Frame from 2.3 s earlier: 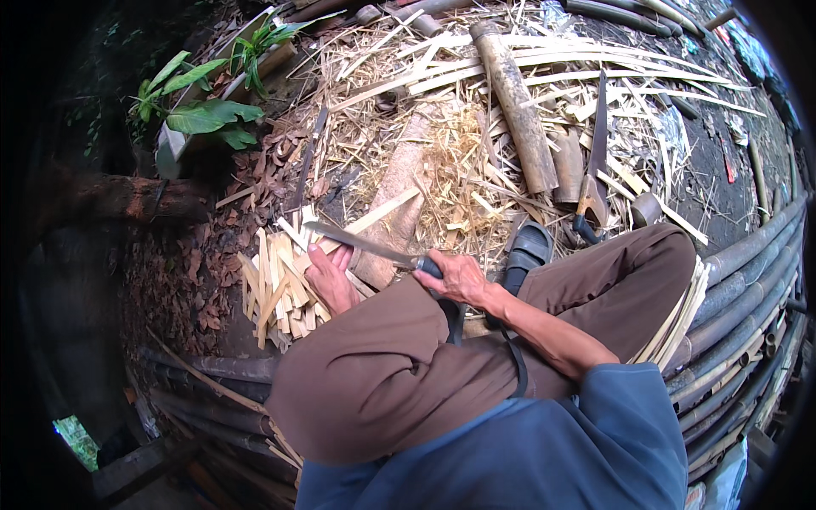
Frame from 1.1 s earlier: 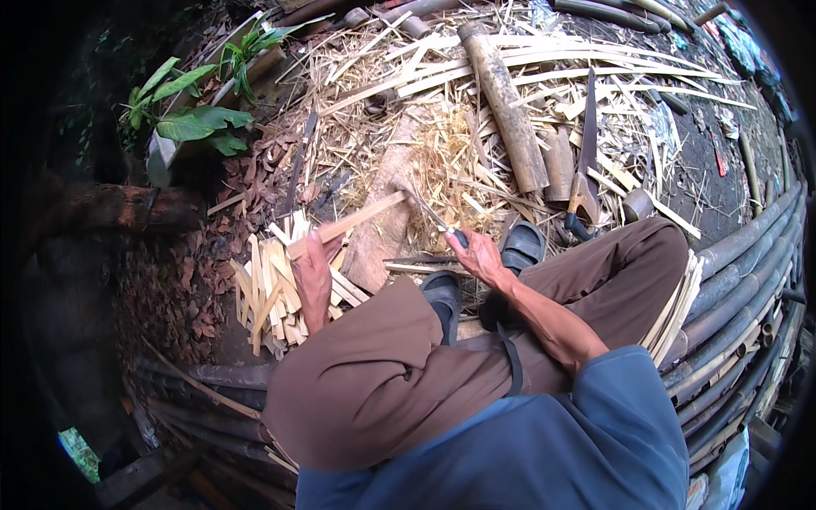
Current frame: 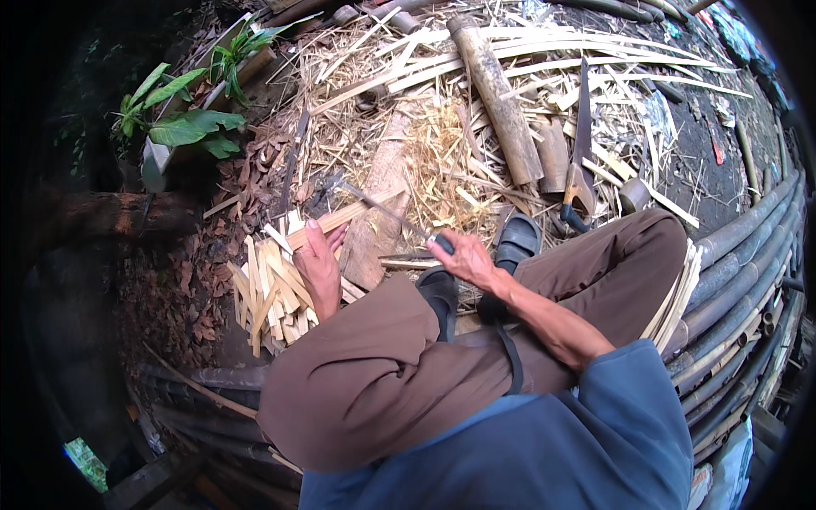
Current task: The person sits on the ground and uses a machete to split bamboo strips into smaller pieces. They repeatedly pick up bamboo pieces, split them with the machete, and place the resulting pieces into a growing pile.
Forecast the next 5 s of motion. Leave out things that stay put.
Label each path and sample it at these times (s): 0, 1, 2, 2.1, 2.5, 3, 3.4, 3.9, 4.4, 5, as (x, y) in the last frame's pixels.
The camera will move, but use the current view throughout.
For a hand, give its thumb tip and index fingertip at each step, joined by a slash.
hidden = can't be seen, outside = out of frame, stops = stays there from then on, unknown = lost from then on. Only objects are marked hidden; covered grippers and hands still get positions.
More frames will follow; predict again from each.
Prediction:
machete with dark handle: (405, 223) (419, 188) (434, 215) (434, 215) (434, 215) (438, 213) (428, 214) (437, 216) (424, 224) (423, 210)
pale flat bamboo strip: (342, 217) (398, 195) (306, 268) stops
flat bamboo strip with tan skin: hidden hidden (327, 315) (327, 315) (327, 315) (327, 315) (327, 315) (327, 315) (332, 306) (297, 250)
cream flat bamboo strip: hidden hidden hidden hidden (375, 373) (354, 352) (310, 282) (378, 380) (384, 382) hidden
left hand: (313, 223)/(326, 223) (312, 247)/(332, 228) (453, 270)/(459, 250) (457, 253)/(460, 239) (392, 279)/(390, 280) (329, 299)/(335, 294) (271, 236)/(272, 223) (355, 338)/(359, 338) (377, 302)/(375, 304) (307, 229)/(334, 209)
right hand: (432, 243)/(446, 244) (432, 171)/(427, 158) (696, 277)/(704, 272) (709, 240)/(713, 233) (502, 215)/(503, 208) (479, 229)/(479, 213) (473, 231)/(475, 213) (483, 234)/(479, 217) (474, 242)/(479, 232) (464, 239)/(468, 226)

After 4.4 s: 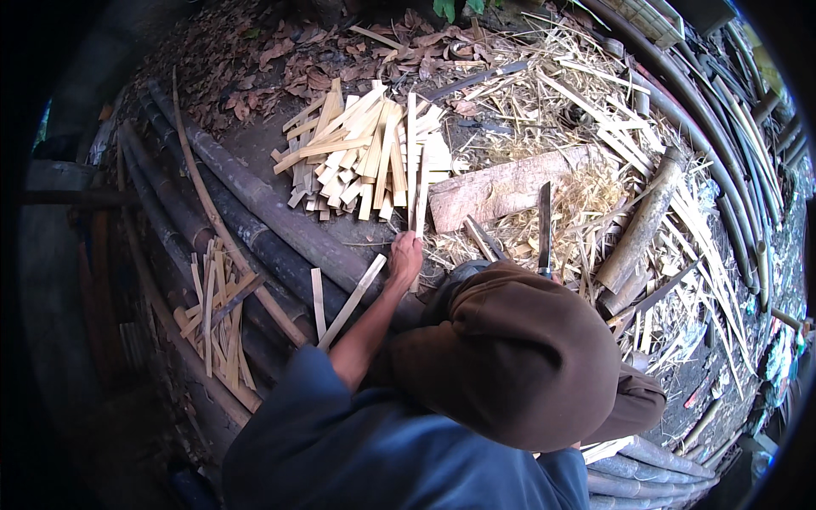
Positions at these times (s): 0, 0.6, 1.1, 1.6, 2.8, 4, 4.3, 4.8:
machete with dark handle: (544, 240) (564, 234) (561, 218) (514, 176) (530, 207) (545, 219) (546, 231) (543, 225)
flat bamboo strip with tan skin: (421, 214) (539, 174) (543, 163) (595, 189) (590, 183) (601, 179) (567, 159) (551, 144)
left hand: (418, 239)/(413, 238) (488, 147)/(511, 158) (482, 128)/(489, 129) (472, 132)/(471, 159) (476, 122)/(475, 138) (495, 126)/(490, 143) (506, 133)/(507, 119) (530, 136)/(516, 139)
right hand: (534, 279)/(541, 276) (537, 272)/(543, 266) (522, 255)/(533, 248) (486, 218)/(493, 219) (499, 224)/(501, 231) (516, 241)/(517, 249) (520, 250)/(520, 255) (526, 250)/(519, 260)

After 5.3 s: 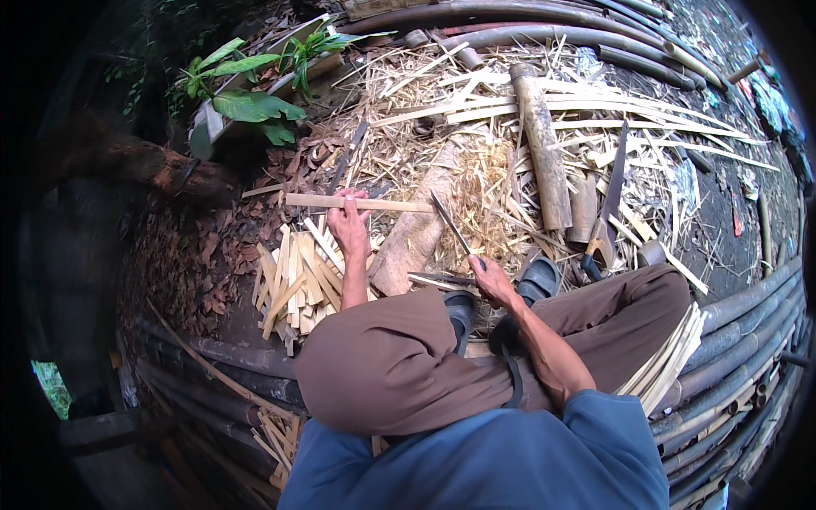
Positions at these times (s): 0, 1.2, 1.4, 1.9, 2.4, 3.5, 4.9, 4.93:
machete with dark handle: (458, 235) (431, 192) (432, 191) (433, 195) (418, 188) (410, 230) (424, 243) (432, 233)
flat bamboo strip with tan skin: (360, 204) (428, 213) (431, 213) (431, 214) (432, 215) (398, 228) (370, 230) (373, 225)
left hand: (351, 196)/(352, 188) (439, 219)/(430, 207) (439, 220)/(431, 209) (440, 220)/(437, 207) (437, 220)/(433, 206) (368, 226)/(387, 245) (320, 227)/(338, 239) (321, 226)/(339, 239)
right hand: (473, 256)/(478, 271) (449, 226)/(436, 226) (453, 228)/(437, 222) (455, 227)/(440, 230) (443, 239)/(436, 209) (425, 255)/(436, 257) (433, 261)/(444, 260) (444, 254)/(457, 257)

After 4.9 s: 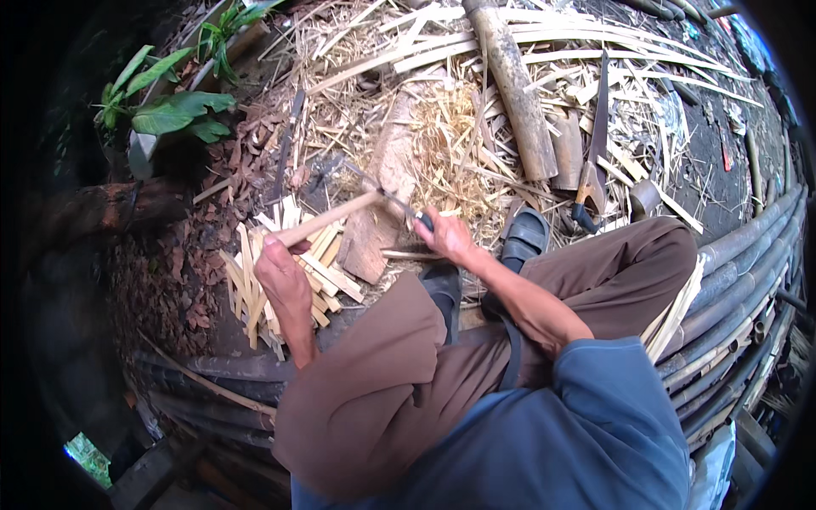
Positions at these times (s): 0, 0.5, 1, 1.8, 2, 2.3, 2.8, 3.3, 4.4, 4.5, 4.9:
machete with dark handle: (395, 201) (413, 204) (417, 167) (381, 162) (383, 163) (387, 166) (392, 168) (381, 159) (378, 145) (377, 143) (385, 152)
flat bamboo strip with tan skin: (324, 219) (330, 213) (334, 165) (376, 165) (377, 159) (379, 163) (382, 161) (382, 163) (370, 166) (365, 164) (375, 171)
long thin bamboo sliver: hidden (434, 135) (481, 116) stops
left hand: (265, 241)/(291, 243) (262, 233)/(291, 233) (304, 142)/(302, 131) (394, 169)/(379, 172) (398, 169)/(381, 169) (397, 170)/(379, 173) (399, 169)/(386, 167) (397, 167)/(386, 159) (380, 195)/(354, 169) (381, 203)/(358, 176) (340, 179)/(325, 158)
right hand: (414, 222)/(428, 221) (431, 229)/(441, 226) (441, 208)/(446, 212) (436, 228)/(430, 202) (438, 226)/(432, 204) (440, 224)/(428, 204) (440, 223)/(426, 211) (436, 228)/(434, 199) (418, 198)/(419, 180) (423, 203)/(422, 187) (422, 196)/(429, 194)

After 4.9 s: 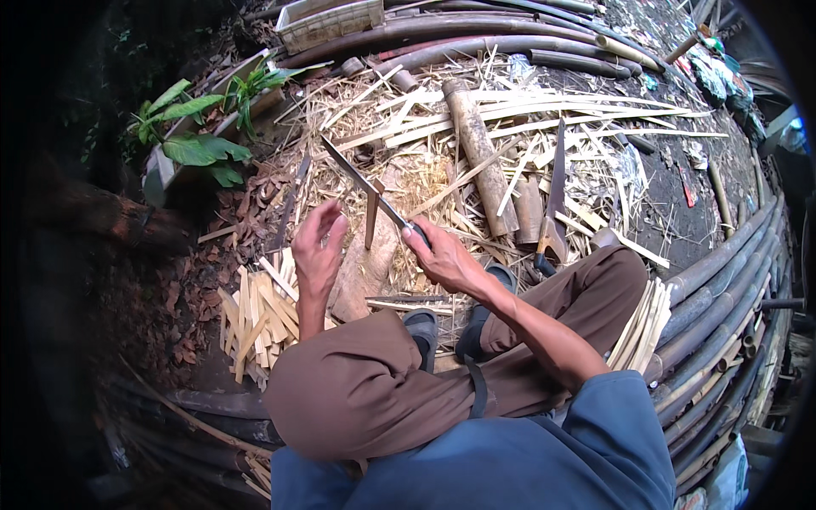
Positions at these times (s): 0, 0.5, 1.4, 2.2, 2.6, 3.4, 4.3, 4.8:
machete with dark handle: (380, 201) (404, 177) (421, 187) (405, 169) (409, 168) (397, 225) (384, 240) (384, 244)
flat bamboo strip with tan skin: (371, 215) (388, 207) (403, 190) (402, 186) (395, 187) (391, 187) (379, 188) (374, 195)
left hand: (344, 218)/(334, 202) (407, 159)/(397, 152) (430, 154)/(422, 152) (415, 159)/(401, 163) (401, 164)/(390, 169) (402, 156)/(394, 160) (377, 156)/(370, 158) (374, 164)/(366, 167)
right hand: (405, 236)/(411, 238) (422, 215)/(426, 211) (433, 220)/(436, 218) (409, 196)/(409, 178) (414, 195)/(416, 181) (409, 252)/(414, 243) (402, 271)/(408, 268) (404, 272)/(409, 260)

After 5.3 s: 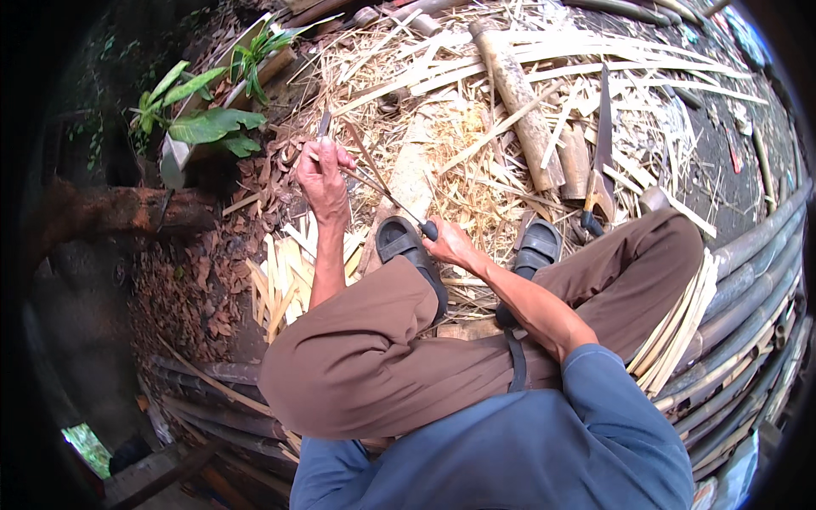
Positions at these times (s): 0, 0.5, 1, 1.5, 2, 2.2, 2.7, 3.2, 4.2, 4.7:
machete with dark handle: (400, 205) (357, 212) (404, 213) (425, 209) (421, 206) (420, 189) (428, 191) (423, 204) (427, 220) (443, 232)
flat bamboo strip with tan skin: (357, 176) (332, 190) (344, 187) (389, 164) (381, 179) (362, 156) (360, 172) (359, 187) (359, 207) (359, 209)
left hand: (326, 140)/(334, 157) (266, 182)/(289, 177) (298, 162)/(309, 164) (391, 100)/(390, 124) (376, 108)/(377, 132) (332, 99)/(351, 110) (327, 146)/(317, 146) (309, 185)/(312, 178) (299, 197)/(301, 192) (292, 204)/(295, 195)
right hand: (424, 239)/(430, 224) (391, 256)/(393, 236) (422, 244)/(425, 227) (444, 236)/(445, 220) (440, 232)/(443, 216) (439, 224)/(444, 209) (450, 233)/(455, 219) (440, 239)/(445, 224) (438, 237)/(444, 241) (457, 253)/(464, 250)

